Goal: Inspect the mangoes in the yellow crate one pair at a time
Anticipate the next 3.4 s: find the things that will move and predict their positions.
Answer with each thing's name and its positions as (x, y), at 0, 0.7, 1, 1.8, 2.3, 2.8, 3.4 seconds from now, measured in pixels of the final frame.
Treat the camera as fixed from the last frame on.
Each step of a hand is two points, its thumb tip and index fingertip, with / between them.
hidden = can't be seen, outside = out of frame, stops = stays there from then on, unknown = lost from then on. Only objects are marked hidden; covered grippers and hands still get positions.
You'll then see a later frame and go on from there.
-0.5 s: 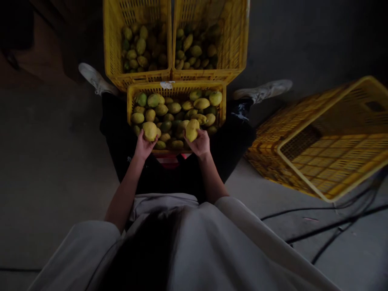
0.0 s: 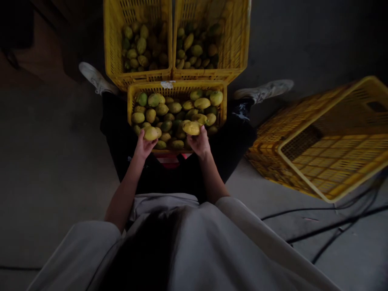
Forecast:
small yellow mango: (151, 133) (148, 133) (147, 130) (146, 133) (145, 130) (137, 133) (142, 135)
left hand: (142, 127)/(147, 128) (141, 128)/(148, 128) (140, 129)/(145, 127) (138, 130)/(142, 124) (137, 129)/(140, 124) (129, 130)/(138, 128) (136, 129)/(142, 126)
right hand: (199, 123)/(195, 124) (192, 126)/(193, 122) (203, 121)/(195, 121) (204, 124)/(197, 122) (203, 123)/(199, 119) (207, 120)/(196, 123) (199, 125)/(194, 128)

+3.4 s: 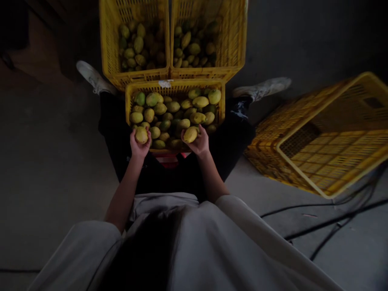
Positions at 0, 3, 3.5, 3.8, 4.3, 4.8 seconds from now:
green mango: (140, 99) (140, 99) (141, 99) (142, 100) (143, 100) (150, 101)
large yellow-green mango: (154, 99) (154, 99) (154, 99) (159, 100) (167, 103) (177, 106)
right hand: (198, 124)/(193, 127) (176, 73)/(175, 72) unknown

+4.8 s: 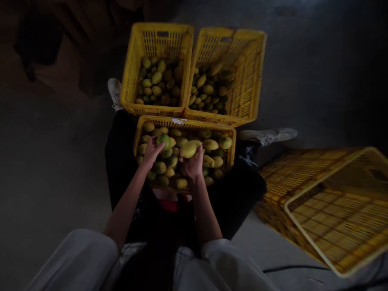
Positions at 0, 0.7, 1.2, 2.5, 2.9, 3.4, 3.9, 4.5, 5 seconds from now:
green mango: (163, 142) (165, 187) (154, 179) (156, 175) (158, 180) (156, 181) (155, 176) (154, 183) (155, 182)
large yellow-green mango: (189, 149) (206, 181) (201, 176) (202, 176) (212, 180) (202, 182) (205, 180) (190, 182) (195, 176)
left hand: (165, 143)/(159, 137) (161, 180)/(163, 169) (149, 170)/(154, 168) (150, 167)/(154, 159) (151, 172)/(157, 162) (150, 170)/(154, 165) (148, 169)/(151, 161) (146, 168)/(153, 165) (148, 171)/(152, 169)
right hand: (200, 144)/(184, 146) (219, 181)/(210, 172) (211, 183)/(207, 166) (213, 173)/(205, 168) (223, 177)/(209, 172) (212, 175)/(202, 172) (216, 175)/(200, 175) (197, 189)/(198, 170) (202, 176)/(196, 171)

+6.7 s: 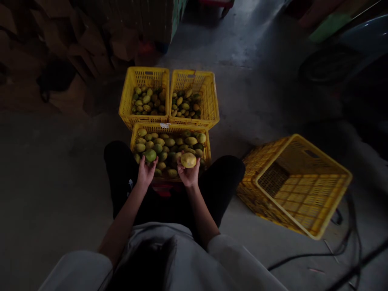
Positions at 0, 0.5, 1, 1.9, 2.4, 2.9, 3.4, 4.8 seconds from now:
green mango: (150, 157) (152, 158) (153, 158) (150, 163) (151, 164) (152, 165) (154, 164) (155, 162)
large yellow-green mango: (189, 160) (180, 163) (182, 162) (186, 161) (185, 165) (185, 163) (184, 163) (184, 158)
left hand: (145, 155)/(147, 153) (146, 158)/(150, 156) (148, 156)/(152, 154) (146, 158)/(148, 155) (147, 158)/(147, 157) (148, 156)/(154, 157) stops
right hand: (196, 155)/(187, 153) (186, 155)/(179, 156) unknown

